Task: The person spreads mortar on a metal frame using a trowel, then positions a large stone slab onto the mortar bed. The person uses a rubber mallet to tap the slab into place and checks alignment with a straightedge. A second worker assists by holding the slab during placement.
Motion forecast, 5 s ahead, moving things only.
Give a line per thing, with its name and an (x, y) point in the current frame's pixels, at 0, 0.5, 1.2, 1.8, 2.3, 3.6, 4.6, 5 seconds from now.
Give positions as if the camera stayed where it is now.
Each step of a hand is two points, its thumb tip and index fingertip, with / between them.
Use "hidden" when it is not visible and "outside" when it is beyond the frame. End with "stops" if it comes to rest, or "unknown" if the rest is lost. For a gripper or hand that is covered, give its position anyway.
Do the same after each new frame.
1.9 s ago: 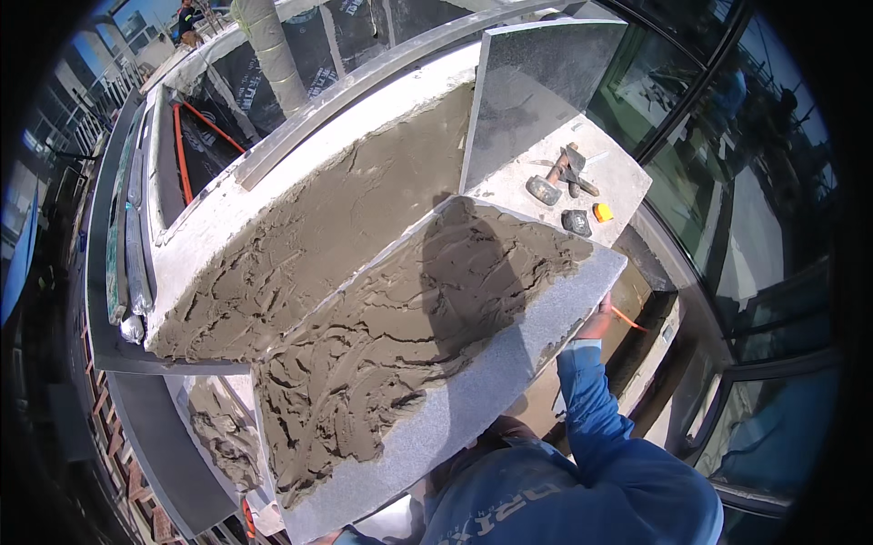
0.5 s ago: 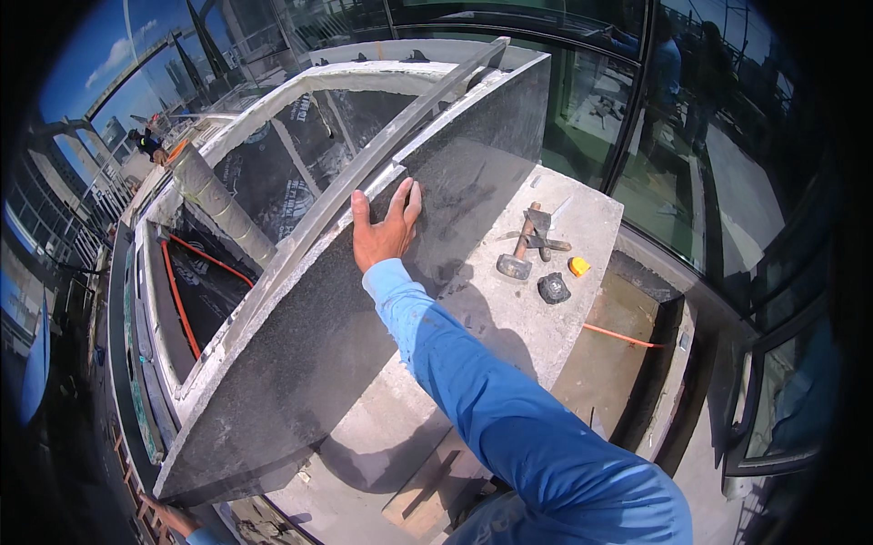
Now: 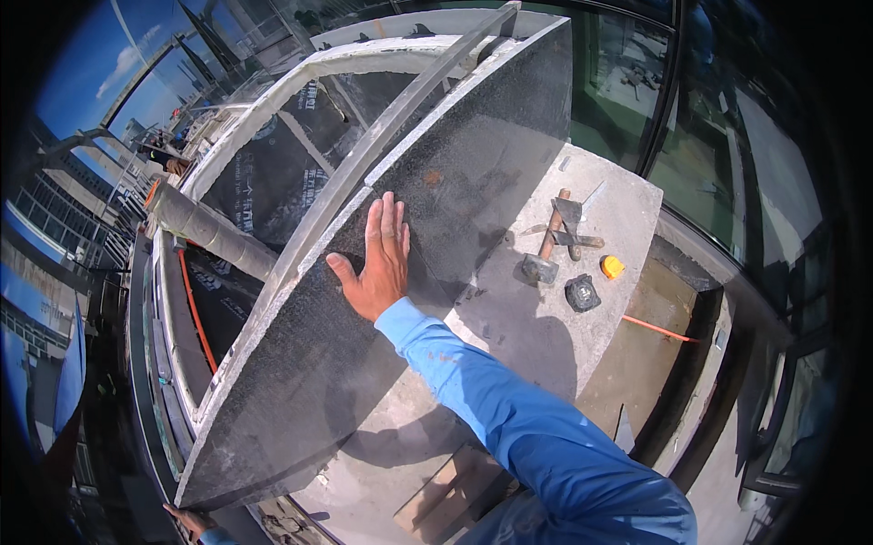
large grey stone slab: (327, 357) (316, 381) (314, 379) (302, 397) (301, 407) (299, 436) (375, 471) (413, 471)
left hand: (161, 507)/(169, 498) (162, 498)/(170, 489) (168, 510)/(177, 498) (173, 497)/(180, 486) (177, 502)/(180, 486) (180, 510)/(180, 495) outside outside
right hand: (327, 259)/(377, 199) (260, 310)/(270, 281) (294, 266)/(285, 228) (323, 212)/(319, 196) (334, 203)/(335, 190) (379, 208)/(376, 170) (542, 295)/(573, 242) (621, 331)/(599, 304)

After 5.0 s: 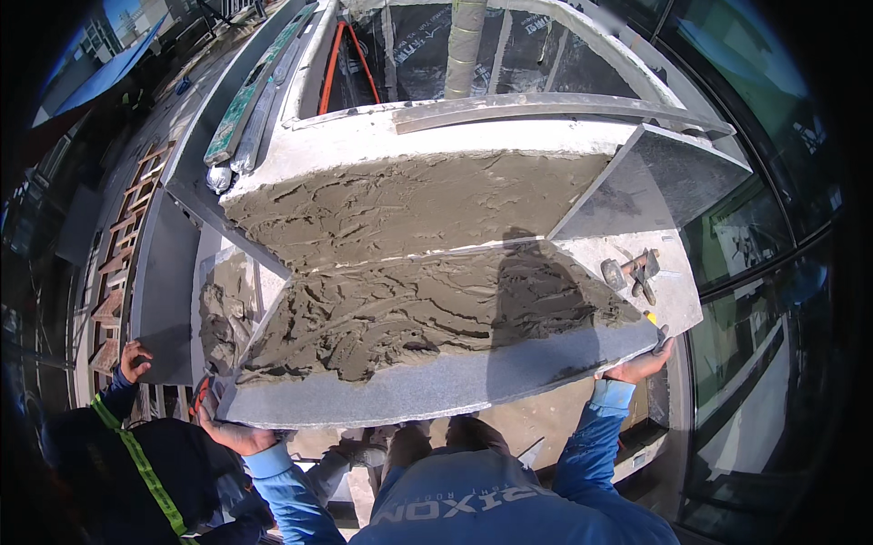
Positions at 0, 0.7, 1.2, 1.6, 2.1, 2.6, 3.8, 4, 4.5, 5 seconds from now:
large grey stone slab: (436, 334) (433, 350) (419, 339) (428, 349) stops
trowel with pale handle: hidden (243, 309) (243, 309) (243, 309) (246, 301) (217, 267) (426, 337) (459, 381) (459, 353) (490, 315)
left hand: (197, 406)/(207, 379) (271, 459)/(280, 433) (281, 456)/(294, 433) (225, 416)/(219, 418) (214, 390)/(206, 389) (217, 393)/(208, 384) (255, 419)/(245, 415) (291, 432)/(282, 428) (305, 475)/(293, 479) (371, 514)/(368, 518)
right hand: (671, 341)/(664, 318) (613, 397)/(593, 382) (623, 385)/(620, 387) (315, 338)/(325, 320) (257, 310)/(269, 300) (231, 268)/(229, 259) (434, 397)/(438, 361) (484, 406)/(483, 385) (490, 360)/(486, 351) (509, 330)/(523, 317)

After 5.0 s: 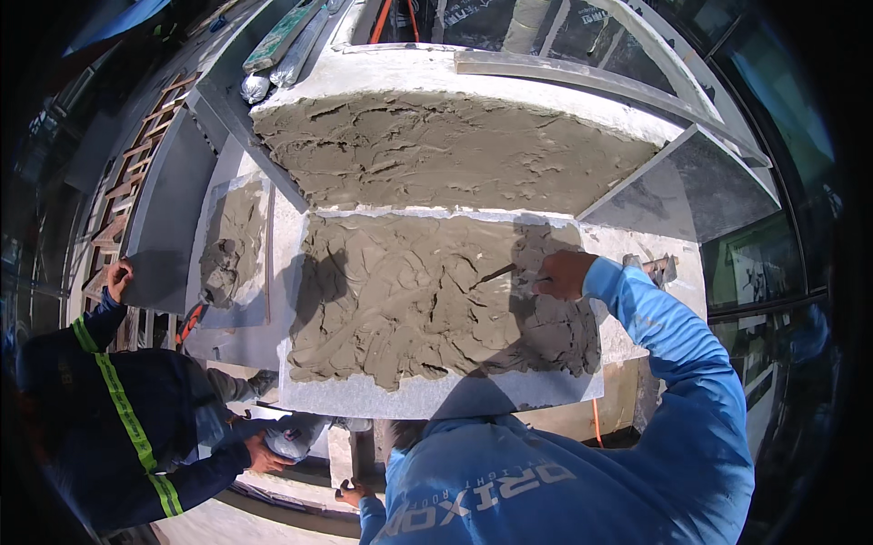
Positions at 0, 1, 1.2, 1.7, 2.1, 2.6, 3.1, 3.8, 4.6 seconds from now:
trowel with pale handle: (516, 278) (526, 290) (471, 311) (489, 249) (536, 298) (540, 335) (538, 285) (351, 250) (279, 253)
trowel with orange handle: (201, 308) (201, 308) (201, 308) (201, 308) (201, 308) (201, 308) (201, 308) (201, 308) (226, 312)
left hand: (349, 476)/(345, 480) (341, 447)/(341, 449) (343, 445)/(341, 447) (333, 436)/(329, 437) (345, 453)/(344, 453) (338, 428)/(335, 428) (336, 427)/(333, 428) (343, 434)/(338, 433) (228, 321)/(218, 324)
right hand: (532, 298)/(547, 288) (543, 289)/(563, 295) (502, 320)/(516, 314) (495, 245)/(513, 241) (548, 309)/(561, 310) (545, 348)/(556, 348) (542, 300)/(552, 299) (393, 266)/(403, 252) (311, 279)/(321, 273)

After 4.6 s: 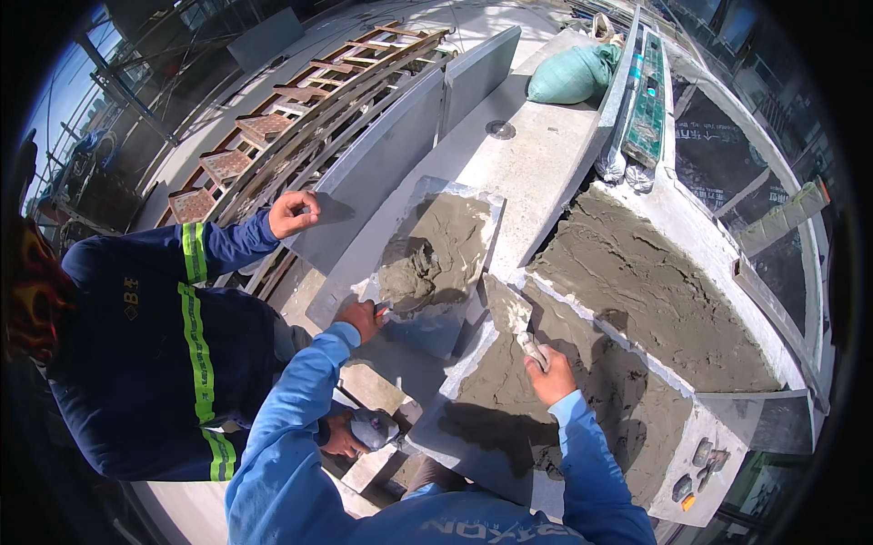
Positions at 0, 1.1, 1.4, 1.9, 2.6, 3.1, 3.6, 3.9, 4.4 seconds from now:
trowel with pale handle: (516, 320) (567, 458) (572, 452) (563, 465) (590, 452) (590, 418) (625, 441) (617, 452) (643, 429)
trowel with orange handle: (385, 308) (540, 444) (553, 470) (534, 427) (528, 441) (553, 464) (535, 479) (558, 484) (563, 488)
left hand: (385, 322)/(368, 314) (519, 475)/(510, 458) (526, 501)/(518, 488) (515, 484)/(499, 463) (506, 473)/(517, 468) (512, 495)/(536, 489) (512, 512)/(509, 504) (529, 515)/(522, 517) (535, 511)/(529, 514)
right hand: (526, 358)/(532, 354) (561, 496)/(571, 471) (565, 481)/(573, 460) (563, 500)/(570, 475) (575, 497)/(581, 474) (577, 457)/(581, 439) (644, 455)/(624, 461) (644, 461)/(625, 473) (631, 475)/(646, 450)

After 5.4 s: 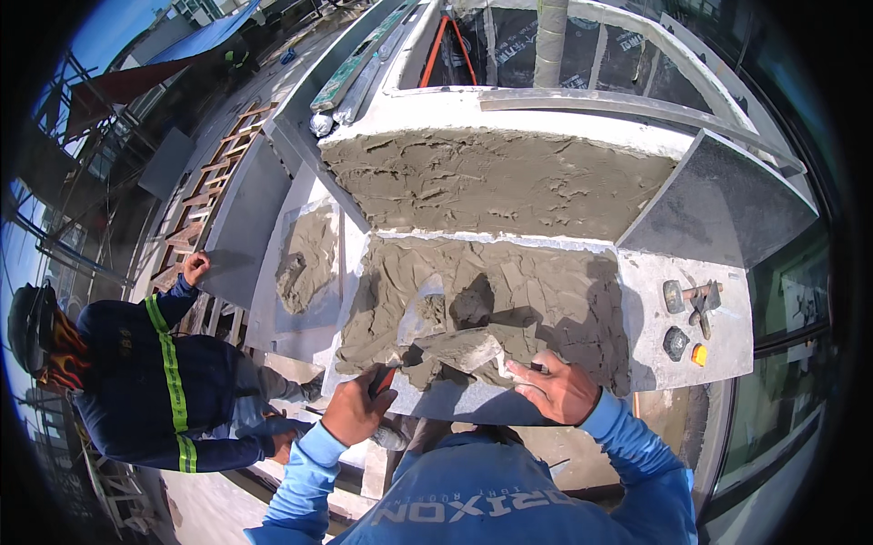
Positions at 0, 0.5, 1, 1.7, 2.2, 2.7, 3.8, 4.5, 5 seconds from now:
trowel with pale handle: (480, 358) (466, 302) (441, 290) (343, 227) (346, 223) (324, 293) (424, 220) (347, 262) (330, 196)
trowel with orange handle: (412, 338) (324, 365) (288, 315) (290, 367) (288, 364) (288, 367) (278, 375) (304, 387) (302, 405)
left hand: (392, 394)/(382, 370) (334, 419)/(314, 403) (305, 356)/(292, 354) (314, 400)/(306, 400) (308, 398)/(300, 400) (309, 396)/(302, 396) (303, 403)/(295, 405) (332, 419)/(321, 417) (327, 433)/(318, 433)
right hand: (526, 393)/(517, 365) (478, 339)/(478, 325) (451, 329)/(454, 311) (349, 236)/(358, 231) (351, 234)/(358, 228) (329, 311)/(336, 301) (387, 306)/(393, 279) (364, 278)/(377, 268) (330, 205)/(341, 201)

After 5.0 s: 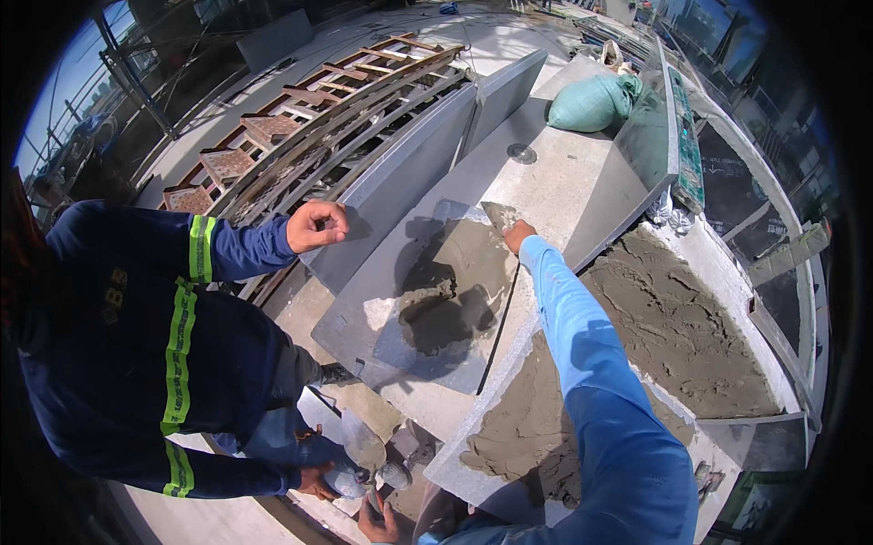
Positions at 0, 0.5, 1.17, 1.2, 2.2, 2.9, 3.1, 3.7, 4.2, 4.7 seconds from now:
trowel with pale handle: (503, 221) (454, 271) (448, 338) (450, 340) (612, 481) (609, 400) (626, 385) (639, 400) (645, 398) (645, 408)
trowel with orange handle: (366, 461) (371, 437) (387, 425) (388, 425) (378, 362) (418, 359) stops
left hand: (388, 503)/(370, 493) (389, 488)/(371, 477) (406, 471)/(389, 462) (406, 470)/(389, 461) (378, 425)/(357, 407) (365, 453)/(348, 441) (365, 498)/(354, 494) (374, 485)/(367, 483) (387, 501)/(380, 497) (390, 497)/(386, 495)
right hand: (501, 233)/(511, 233) (460, 281)/(469, 276) (463, 350)/(463, 344) (461, 353)/(462, 348) (647, 485)/(621, 486) (610, 436)/(614, 414) (635, 415)/(634, 396) (641, 405)/(649, 403) (643, 401)/(651, 398) (652, 415)/(655, 423)

